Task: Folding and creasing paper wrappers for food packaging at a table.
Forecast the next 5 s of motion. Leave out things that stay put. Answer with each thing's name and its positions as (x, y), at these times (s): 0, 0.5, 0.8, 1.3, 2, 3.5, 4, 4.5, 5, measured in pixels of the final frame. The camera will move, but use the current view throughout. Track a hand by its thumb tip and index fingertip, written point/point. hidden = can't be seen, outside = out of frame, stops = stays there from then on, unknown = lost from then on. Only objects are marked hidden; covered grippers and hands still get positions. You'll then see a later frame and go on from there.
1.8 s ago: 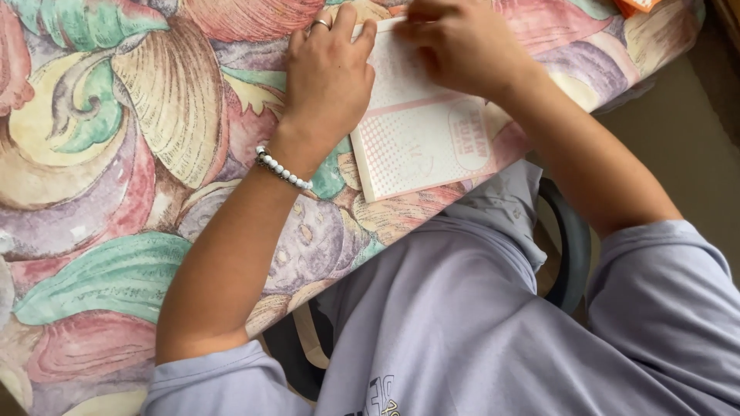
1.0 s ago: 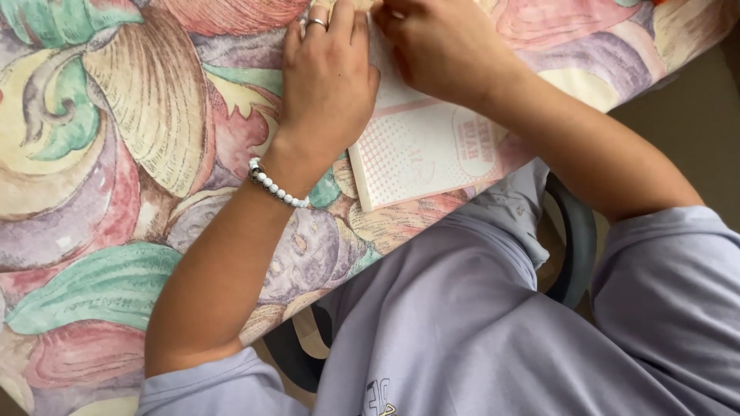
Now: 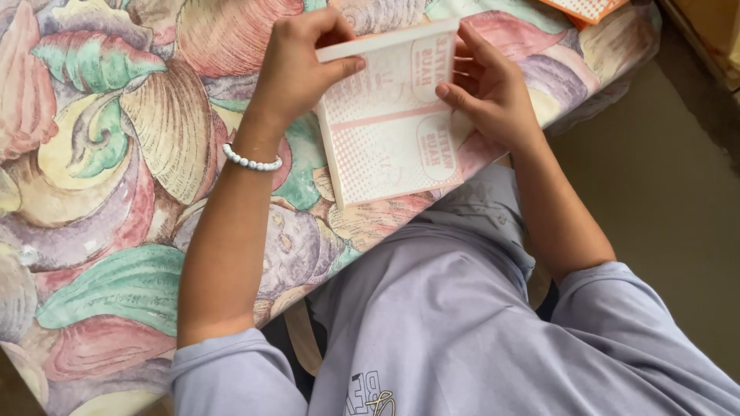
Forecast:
orange and white Waffle Haus paper wrapper: (387, 116) (424, 55) (427, 54) (416, 82) (426, 39) (414, 74) (397, 71) (394, 93) (400, 98)
left hand: (366, 66)/(353, 51) (366, 50)/(370, 36) (361, 50)/(370, 30) (355, 48)/(364, 46) (351, 36)/(345, 21) (361, 22)/(360, 10) (368, 24)/(341, 4) (361, 35)/(363, 46) (361, 40)/(362, 49)
right hand: (440, 90)/(452, 22) (464, 45)/(483, 17) (471, 45)/(487, 21) (451, 67)/(454, 44) (482, 43)/(483, 40) (456, 25)/(461, 2) (459, 27)/(493, 34) (468, 67)/(499, 56) (491, 58)/(537, 7)

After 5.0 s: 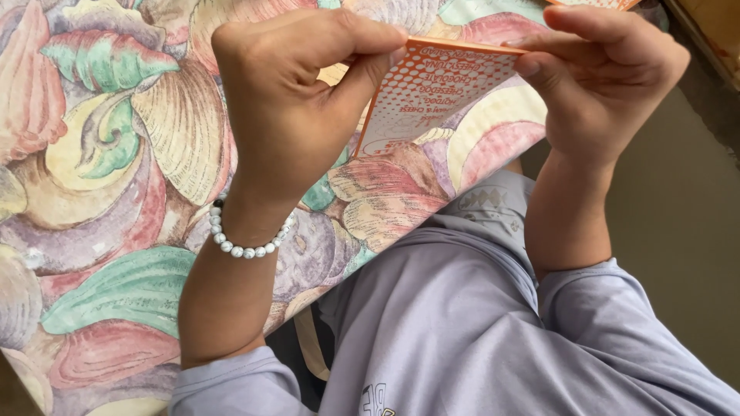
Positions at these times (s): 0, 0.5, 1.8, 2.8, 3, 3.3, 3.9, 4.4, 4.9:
orange and white Waffle Haus paper wrapper: (428, 95) (443, 100) (432, 84) (433, 88) (435, 88) (434, 89) (434, 89) (438, 94) (432, 85)
left hand: (397, 35)/(399, 43) (396, 21)/(393, 27) (393, 137)/(398, 87) stops

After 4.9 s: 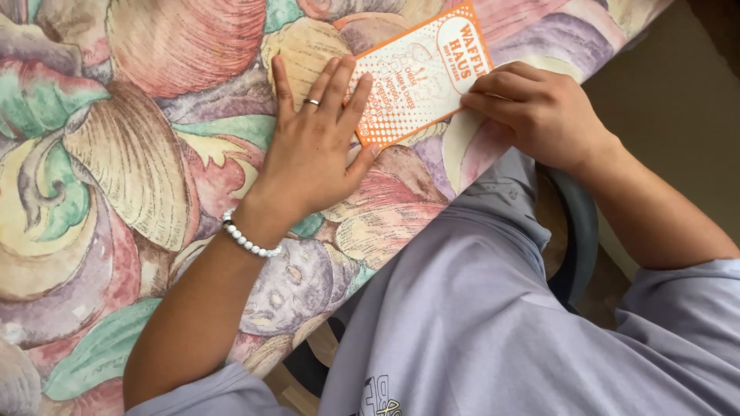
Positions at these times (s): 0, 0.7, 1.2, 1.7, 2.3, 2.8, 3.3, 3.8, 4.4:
orange and white Waffle Haus paper wrapper: (416, 76) (418, 80) (425, 79) (452, 49) outside outside outside stops
orange and white Waffle Haus paper wrapper: hidden hidden hidden outside (532, 59) outside outside outside outside
left hand: (383, 145)/(370, 75) (383, 149)/(371, 75) (377, 103)/(360, 74) (388, 47)/(378, 54) outside outside outside outside outside
right hand: (487, 99)/(464, 98) (430, 78)/(410, 58) (470, 26)/(447, 17) (427, 134)/(443, 69) outside outside outside outside outside

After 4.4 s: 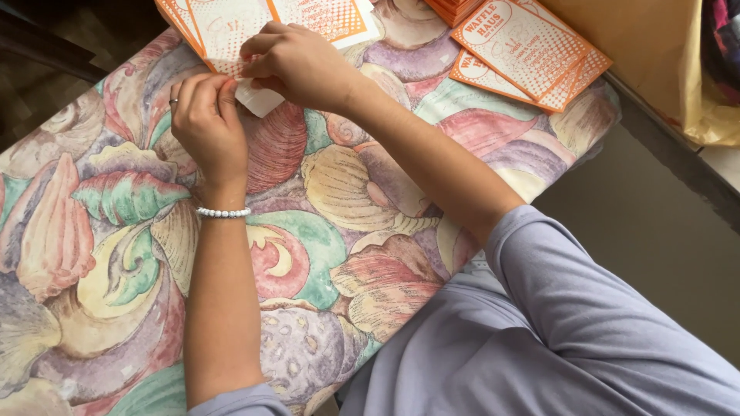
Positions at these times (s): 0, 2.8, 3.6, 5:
orange and white Waffle Haus paper wrapper: (268, 23) (376, 206) (381, 206) (392, 182)
left hand: (231, 74)/(230, 78) (297, 166)/(293, 154) (311, 177)/(310, 168) (341, 179)/(326, 161)
right hand: (246, 86)/(249, 78) (437, 157)/(475, 135) (452, 142)/(476, 127) (454, 152)/(470, 141)

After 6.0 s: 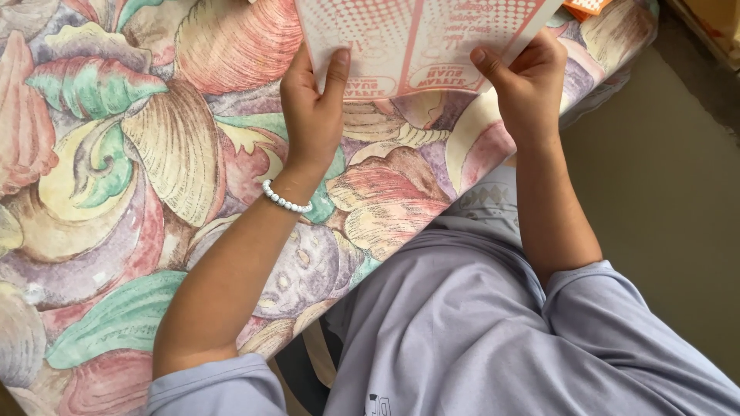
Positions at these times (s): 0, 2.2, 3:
orange and white Waffle Haus paper wrapper: (416, 28) hidden (408, 126)
left hand: (344, 53)/(342, 36) (304, 96)/(284, 70) (324, 85)/(326, 78)
right hand: (472, 50)/(488, 38) (399, 42)/(390, 49) (384, 60)/(384, 63)

